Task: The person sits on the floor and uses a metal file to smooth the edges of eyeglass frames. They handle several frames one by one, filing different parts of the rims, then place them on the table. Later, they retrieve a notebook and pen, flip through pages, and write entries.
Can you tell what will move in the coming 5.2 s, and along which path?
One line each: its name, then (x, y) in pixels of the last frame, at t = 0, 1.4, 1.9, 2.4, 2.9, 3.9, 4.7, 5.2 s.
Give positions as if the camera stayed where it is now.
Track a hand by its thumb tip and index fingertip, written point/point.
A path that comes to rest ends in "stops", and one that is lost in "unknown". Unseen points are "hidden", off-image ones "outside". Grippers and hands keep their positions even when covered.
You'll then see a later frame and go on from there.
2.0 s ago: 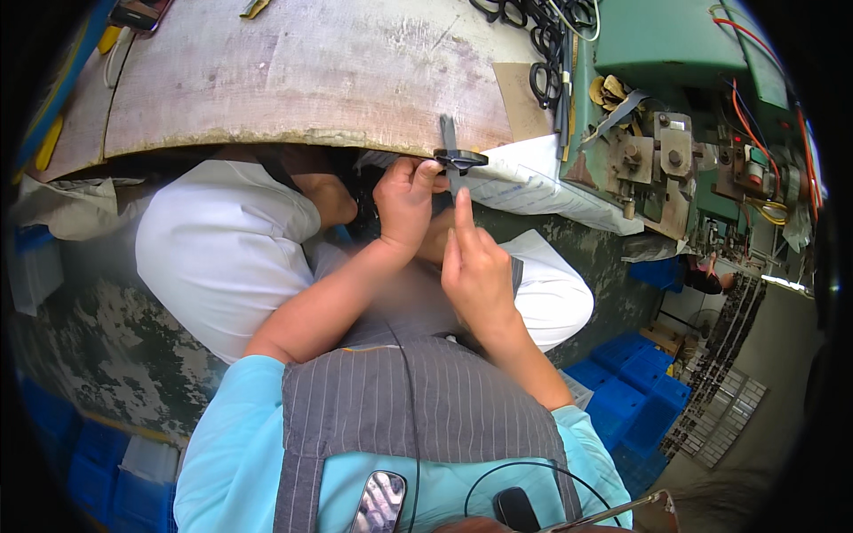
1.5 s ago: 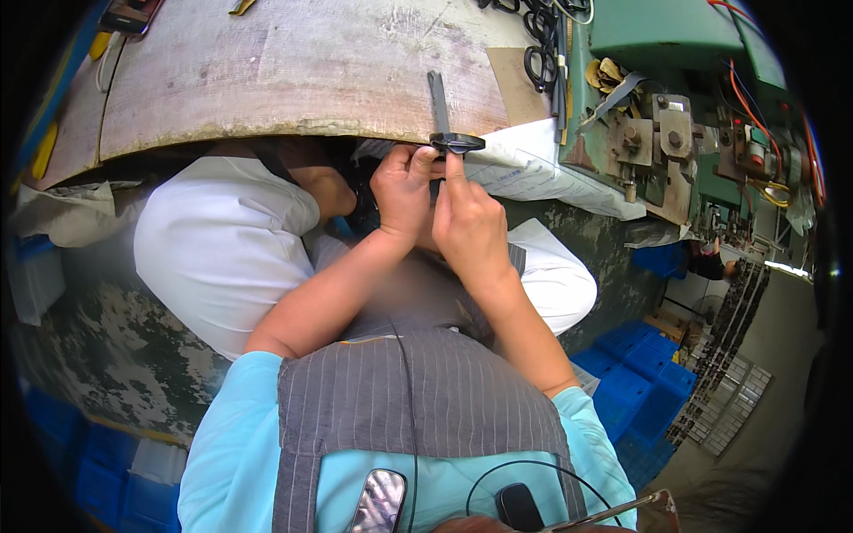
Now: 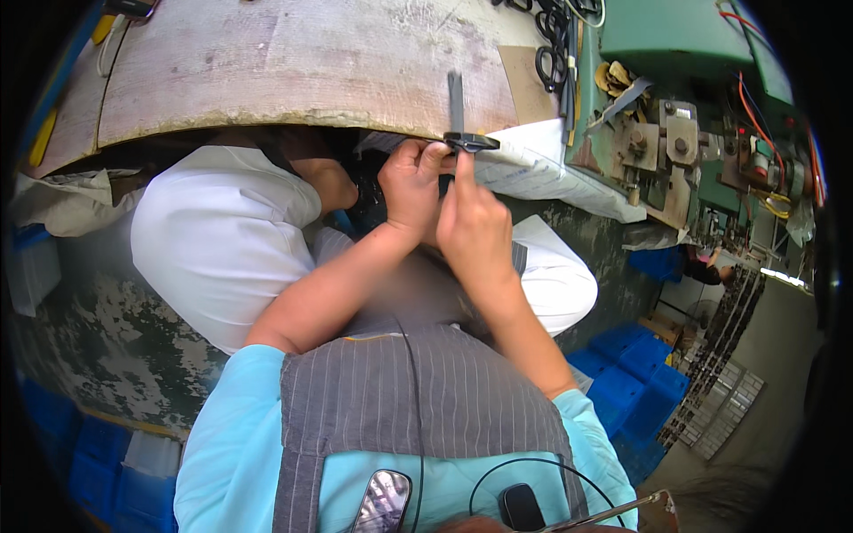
black eyeglass frame: (471, 143) (470, 140) (470, 140) (439, 143) (443, 140) (459, 138) (462, 134) (466, 136)
metal file: (460, 144) (463, 156) (492, 173) (487, 177) (472, 176) (470, 194) (467, 201) (469, 195)
left hand: (443, 141)/(441, 154) (441, 142)/(441, 151) (440, 141)/(443, 150) (422, 142)/(425, 157) (422, 146)/(427, 157) (433, 139)/(437, 151) stops
right hand: (455, 190)/(471, 148) (454, 201)/(472, 154) (494, 186)/(489, 154) (497, 192)/(479, 168) (471, 217)/(482, 168) (464, 243)/(475, 191) (463, 248)/(476, 198) (462, 237)/(479, 185)

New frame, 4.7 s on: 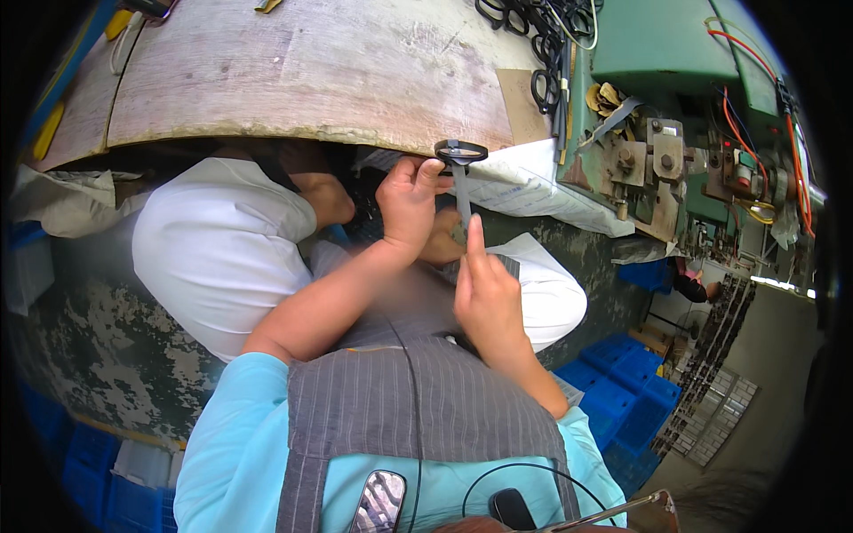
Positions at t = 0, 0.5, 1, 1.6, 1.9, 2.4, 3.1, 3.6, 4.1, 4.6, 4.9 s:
metal file: (465, 217) (467, 211) (481, 169) (520, 98) stops
white plastic sack with blue print: (544, 188) (544, 188) (544, 188) (544, 188) (544, 188) (522, 185) (580, 269) (610, 218) (649, 149) (634, 137) (626, 140)
wooden drawer: hidden hidden hidden hidden hidden hidden hidden hidden (611, 243) (491, 157) (495, 185)
left hand: (436, 157)/(438, 169) (438, 158)/(438, 171) (423, 166)/(425, 173) (371, 190)/(364, 194) (372, 168)/(400, 188) (358, 172)/(348, 155) (551, 109)/(571, 163) (451, 302)/(439, 286) (631, 212)/(680, 186) (628, 213)/(681, 200) (632, 210)/(681, 198)
right hand: (460, 262)/(474, 215) (459, 251)/(476, 202) (478, 208)/(491, 165) (469, 217)/(485, 188) (381, 232)/(389, 197) (383, 215)/(386, 212) (442, 213)/(430, 203) (650, 263)/(641, 253) (612, 257)/(591, 252) (494, 157)/(487, 148) (495, 192)/(482, 188)

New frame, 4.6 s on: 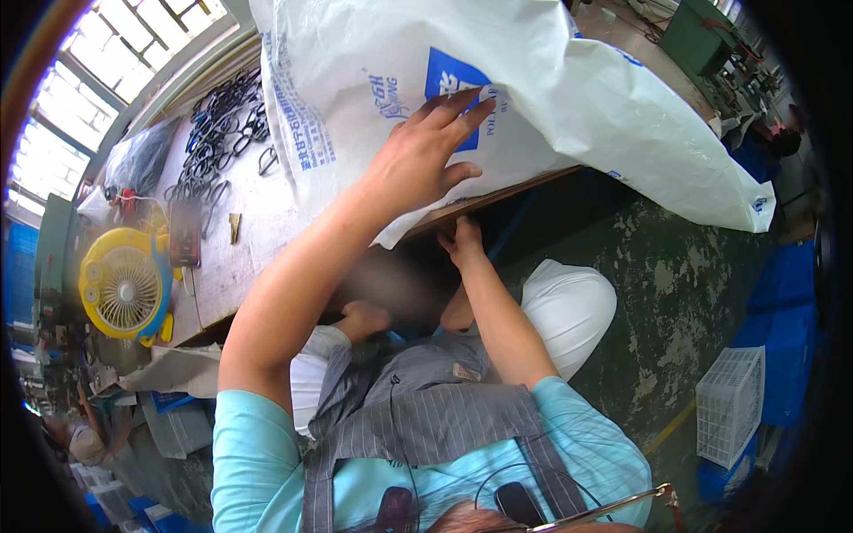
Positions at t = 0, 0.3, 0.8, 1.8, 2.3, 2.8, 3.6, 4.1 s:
white plastic sack with blue print: (473, 100) (478, 107) (490, 108) (490, 100) (471, 85) (516, 294) (522, 251) (471, 269)
wooden drawer: (453, 213) (457, 233) (461, 262) (461, 262) (473, 236) hidden hidden hidden
pink notebook: hidden hidden (450, 244) (452, 312) (455, 310) (459, 328) (470, 377) (276, 247)
black pen: hidden hidden (466, 230) hidden hidden hidden hidden (276, 188)
left hand: (474, 171)/(492, 103) (475, 165)/(491, 100) (470, 164)/(487, 101) (460, 183)/(480, 127) (458, 201)/(475, 147) (215, 473)/(275, 445) (433, 279)/(445, 256) (223, 274)/(247, 246)
right hand: (457, 211)/(453, 208) (468, 237)/(465, 241) (489, 268)/(487, 262) (496, 291)/(486, 285) (466, 280)/(462, 275) (526, 358)/(514, 344) (493, 348)/(468, 340) (292, 213)/(272, 212)

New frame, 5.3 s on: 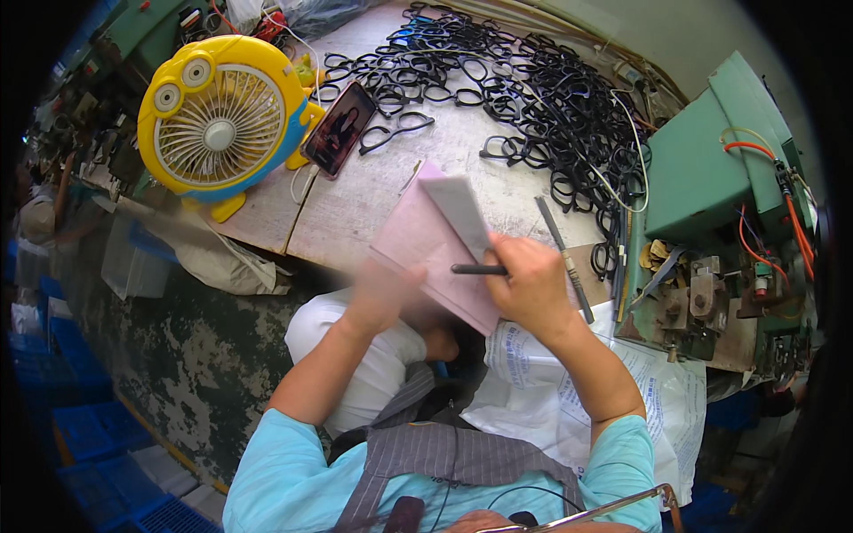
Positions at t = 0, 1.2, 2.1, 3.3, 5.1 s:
pink notebook: (437, 249) (453, 230) stops
black pen: (490, 270) (503, 344) (497, 337) (498, 333) (494, 339)
left hand: (416, 265)/(414, 235) (367, 237)/(371, 222) (372, 240)/(374, 229) stops
right hand: (491, 258)/(493, 233) (508, 328)/(503, 303) (509, 319)/(498, 301) stops

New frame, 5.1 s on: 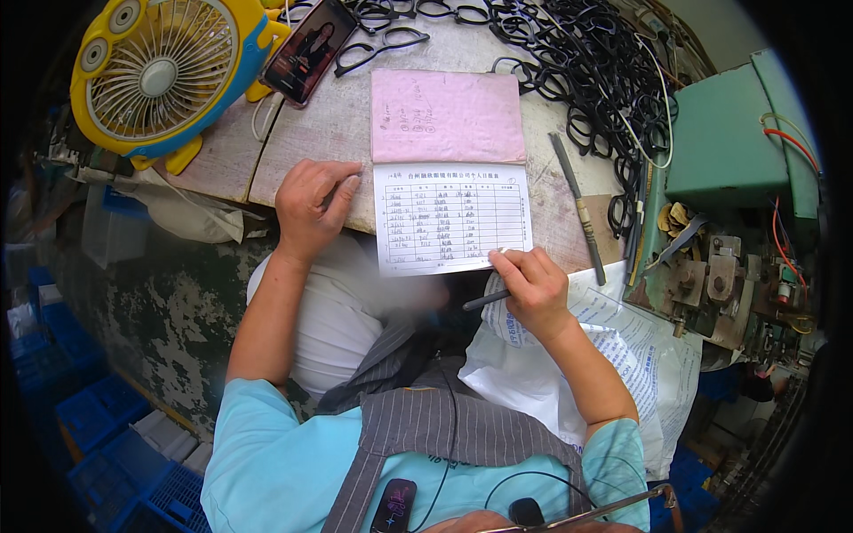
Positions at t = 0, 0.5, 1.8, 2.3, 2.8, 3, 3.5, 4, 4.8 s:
black pen: (494, 297) (500, 292) (479, 294) (480, 297) (483, 289) (491, 275) (524, 249) (494, 298) (483, 285)
left hand: (352, 177)/(354, 169) (368, 196)/(364, 169) (381, 168)/(374, 174) (379, 171)/(370, 177) (379, 180)/(367, 183) (385, 200)/(388, 192) (388, 198)/(377, 188) (399, 180)/(393, 169) (394, 158)/(410, 139)
right hand: (511, 273)/(498, 253) (517, 270)/(500, 253) (494, 268)/(481, 252) (497, 272)/(483, 251) (503, 265)/(486, 244) (503, 262)/(490, 246) (510, 245)/(502, 232) (515, 248)/(495, 224) (504, 261)/(494, 243)

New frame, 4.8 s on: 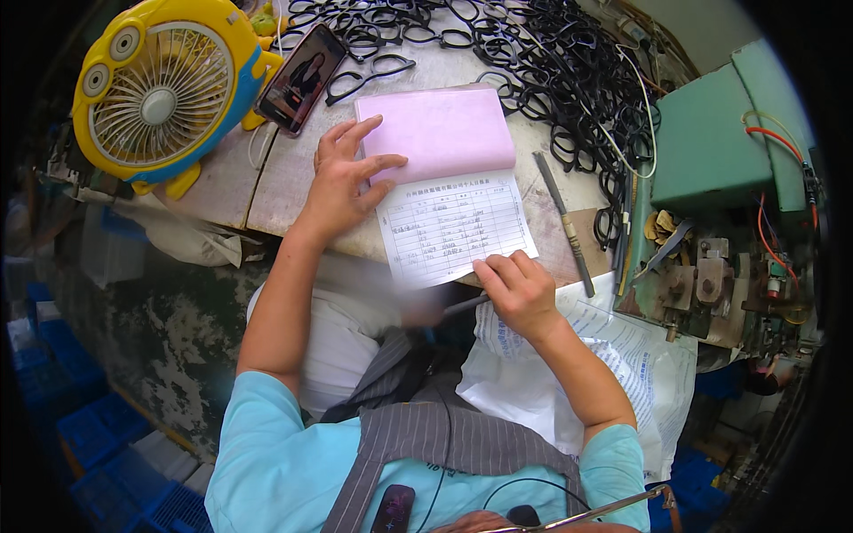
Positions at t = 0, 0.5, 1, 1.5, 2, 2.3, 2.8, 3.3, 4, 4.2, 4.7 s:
black pen: (475, 302) (576, 249) (541, 321) (646, 294) (556, 232) (555, 211) (547, 216) (548, 218) (550, 247) (535, 259) (552, 256)
black pen cap: hidden (541, 273) (471, 251) (398, 231) (381, 206) (391, 216) (391, 210) (386, 204) (388, 217) (381, 231) (399, 256)
left hand: (384, 183)/(400, 165) (397, 182)/(400, 159) (490, 349)/(493, 337) (429, 258)/(420, 248) (400, 204)/(412, 194) (396, 213)/(410, 208) (393, 211)/(407, 207) (400, 202)/(411, 198) (399, 223)/(414, 219) (392, 239)/(411, 236) (395, 265)/(414, 261)
right hand: (494, 279)/(483, 263) (560, 236)/(529, 224) (494, 322)/(459, 293) (694, 280)/(608, 274) (532, 197)/(512, 194) (529, 179)/(511, 181) (517, 185)/(503, 188) (514, 185)/(503, 189) (537, 218)/(503, 218) (499, 234)/(488, 233) (522, 222)/(513, 232)

